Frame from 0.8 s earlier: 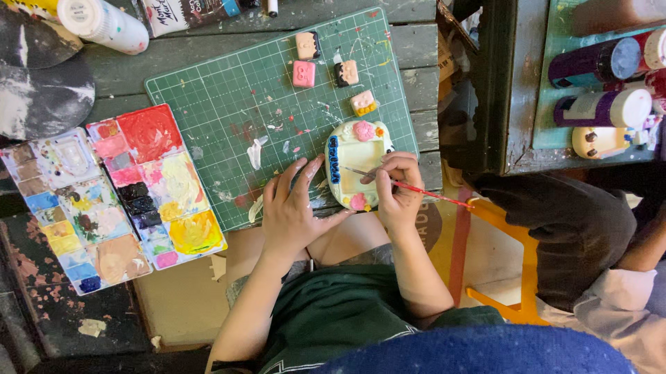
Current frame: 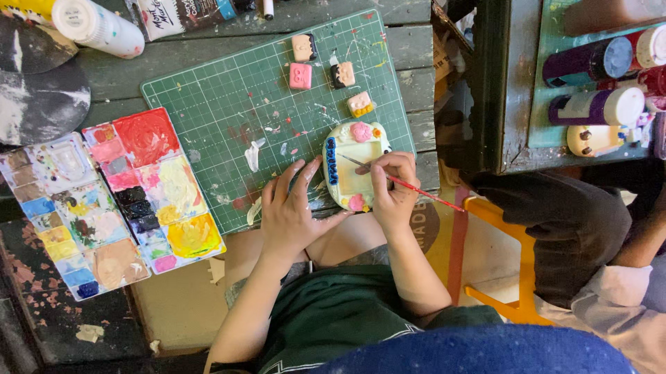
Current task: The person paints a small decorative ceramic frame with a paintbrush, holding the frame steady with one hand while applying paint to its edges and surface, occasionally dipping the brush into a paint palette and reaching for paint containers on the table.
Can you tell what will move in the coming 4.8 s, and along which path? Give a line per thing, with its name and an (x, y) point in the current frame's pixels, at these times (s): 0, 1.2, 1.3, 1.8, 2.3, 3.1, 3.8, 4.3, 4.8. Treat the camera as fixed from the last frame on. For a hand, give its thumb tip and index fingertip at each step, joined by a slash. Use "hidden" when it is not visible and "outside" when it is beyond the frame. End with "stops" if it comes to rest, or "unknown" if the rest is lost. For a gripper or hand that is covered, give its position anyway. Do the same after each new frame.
thin red paintbrush: (404, 184) (401, 183) (401, 182) (399, 183) (399, 183) (399, 182) (397, 182) (396, 182) (434, 188)
right hand: (376, 165)/(377, 166) (372, 164)/(367, 164) (373, 164)/(368, 164) (369, 165)/(366, 165) (370, 165)/(366, 164) (374, 163)/(370, 163) (368, 165)/(364, 163) (370, 163)/(365, 163) (429, 169)/(424, 157)

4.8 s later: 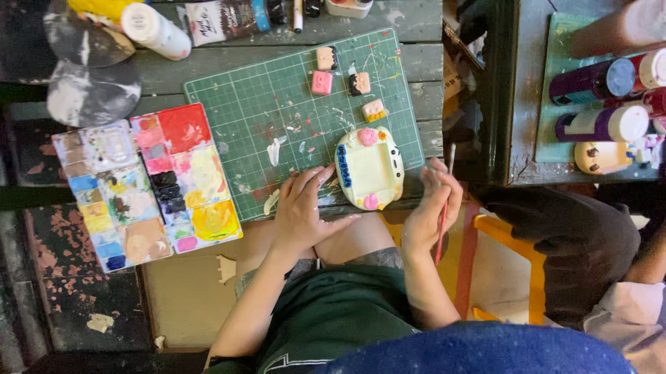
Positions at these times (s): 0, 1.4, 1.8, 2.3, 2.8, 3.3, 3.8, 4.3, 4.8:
cream decorative ceramic frame: (369, 168) (317, 139) (319, 144) (322, 153) (321, 157) (322, 161) (324, 161) (316, 157) (318, 158)
thin red paintbrush: (445, 206) (386, 149) (427, 170) (418, 198) (419, 201) (423, 183) (422, 193) (412, 208) (404, 213)
left hand: (356, 215)/(328, 169) (331, 176)/(277, 139) (331, 182)/(281, 149) (337, 193)/(283, 162) (334, 197)/(281, 168) (341, 204)/(285, 180) (336, 200)/(286, 182) (307, 199)/(281, 185) (311, 201)/(285, 186)
right hand: (441, 186)/(436, 175) (378, 126)/(370, 114) (401, 157)/(398, 155) (392, 193)/(394, 189) (399, 193)/(394, 194) (404, 191)/(389, 206) (415, 200)/(427, 162) (417, 210)/(389, 204) (397, 206)/(380, 209)

